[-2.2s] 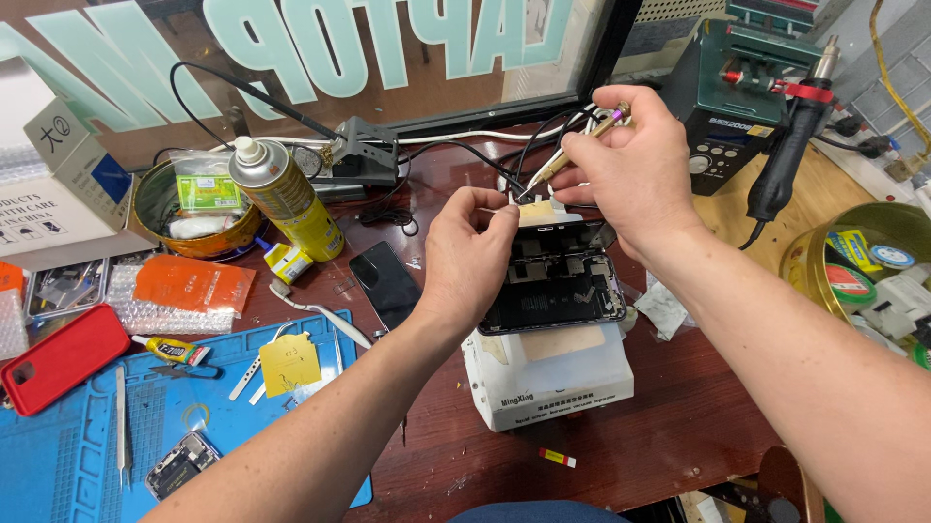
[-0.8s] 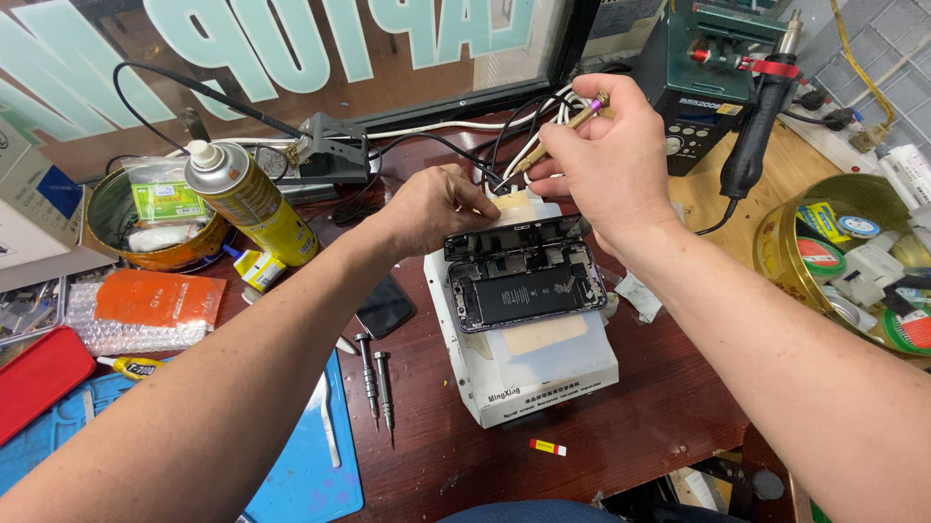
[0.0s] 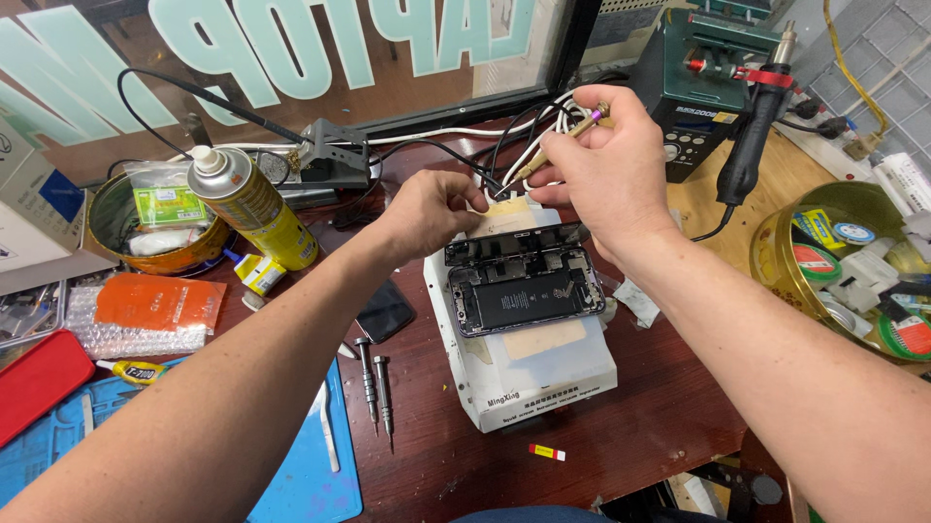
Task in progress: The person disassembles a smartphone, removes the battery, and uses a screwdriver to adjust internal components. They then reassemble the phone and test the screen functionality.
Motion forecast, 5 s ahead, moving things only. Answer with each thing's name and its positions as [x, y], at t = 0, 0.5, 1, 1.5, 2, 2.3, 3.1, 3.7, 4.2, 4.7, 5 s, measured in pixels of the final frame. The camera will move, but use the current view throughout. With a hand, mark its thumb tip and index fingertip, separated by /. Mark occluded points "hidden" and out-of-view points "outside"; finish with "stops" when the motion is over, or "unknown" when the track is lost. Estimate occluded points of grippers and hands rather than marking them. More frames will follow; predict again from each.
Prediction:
left hand: [474, 226]/[477, 215] [475, 233]/[475, 222] [478, 225]/[474, 221] [464, 179]/[459, 168] [480, 182]/[481, 175] [481, 179]/[484, 173] [480, 176]/[485, 169] stops

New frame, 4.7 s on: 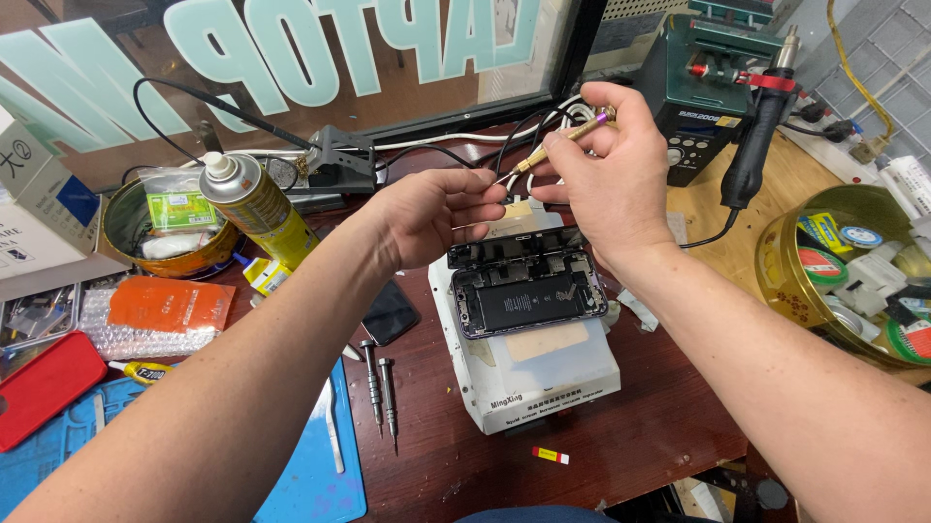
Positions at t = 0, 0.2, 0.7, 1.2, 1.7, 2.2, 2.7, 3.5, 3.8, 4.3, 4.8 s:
gold screwdriver with purple ring: [553, 147] [553, 148] [552, 147] [553, 148] [554, 149] [588, 141] [560, 249] [532, 254] [529, 256] [500, 262] [497, 256]
black screen panel of opened smartphone: [518, 247] [518, 247] [518, 247] [518, 247] [518, 247] [521, 237] [521, 234] [508, 238] [508, 239] [492, 240] [486, 242]
left hand: [483, 175]/[492, 179] [483, 177]/[492, 180] [483, 177]/[491, 179] [483, 177]/[493, 181] [465, 182]/[478, 188] [484, 241]/[497, 242] [473, 209]/[492, 240] [473, 209]/[492, 241] [472, 209]/[491, 241] [455, 201]/[487, 228] [457, 202]/[490, 232]
right hand: [552, 137]/[580, 92] [552, 138]/[580, 93] [551, 137]/[579, 93] [550, 138]/[578, 93] [553, 138]/[580, 93] [582, 134]/[621, 73] [559, 251]/[574, 194] [524, 263]/[533, 208] [518, 261]/[524, 208] [490, 266]/[483, 211] [497, 251]/[480, 203]

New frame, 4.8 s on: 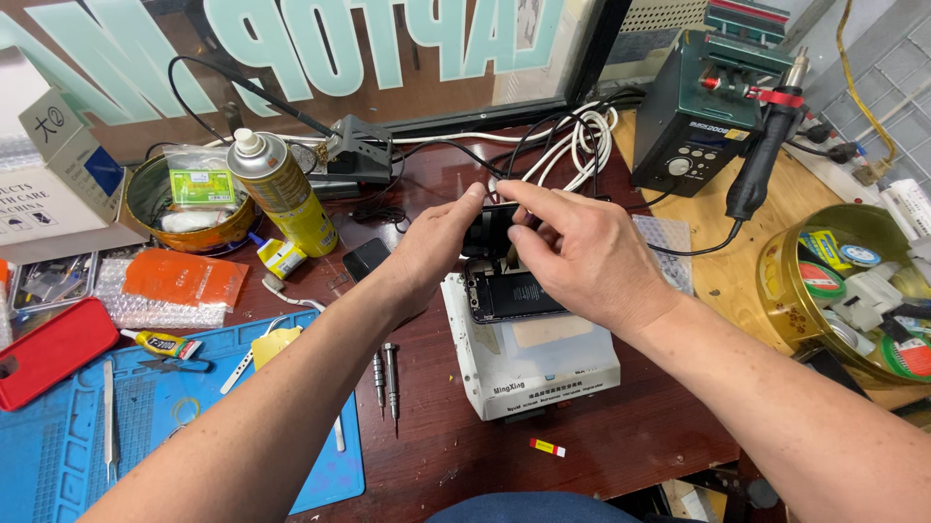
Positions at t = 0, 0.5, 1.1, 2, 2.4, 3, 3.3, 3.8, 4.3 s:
gold screwdriver with purple ring: [515, 237] [524, 237] [612, 125] [551, 177] [573, 141] [554, 151] stops
black screen panel of opened smartphone: [500, 228] [507, 228] [534, 261] [537, 260] [537, 231] [538, 224] stops
left hand: [476, 186]/[504, 220] [478, 188]/[502, 223] [505, 252]/[504, 258] [519, 290]/[506, 271] [514, 221]/[508, 232] [513, 204]/[509, 204] stops
right hand: [515, 232]/[502, 185] [521, 230]/[513, 191] [608, 124]/[644, 52] [552, 172]/[565, 119] [569, 135]/[601, 91] [551, 140]/[582, 93] stops

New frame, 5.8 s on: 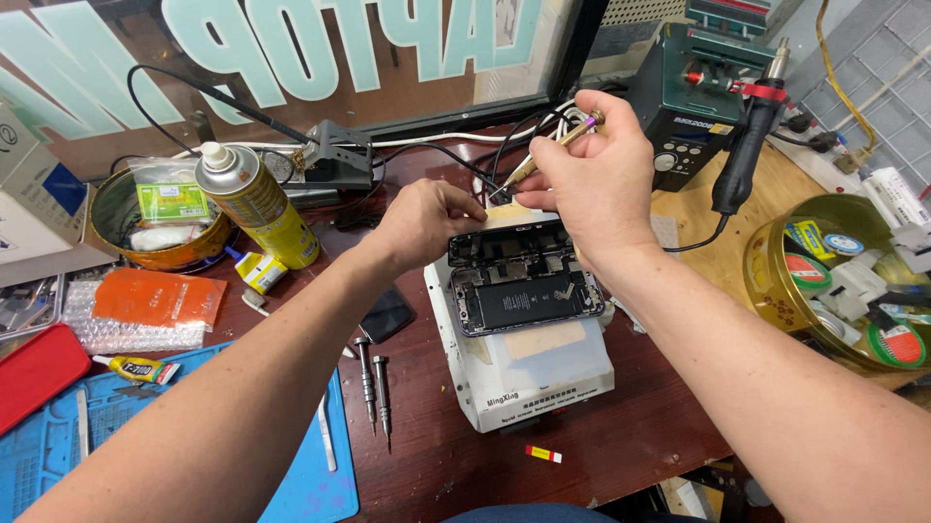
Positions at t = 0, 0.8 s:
gold screwdriver with purple ring: [545, 154] [512, 162]
left hand: [476, 223]/[481, 212] [475, 215]/[481, 250]
right hand: [540, 144]/[570, 97] [511, 151]/[517, 103]

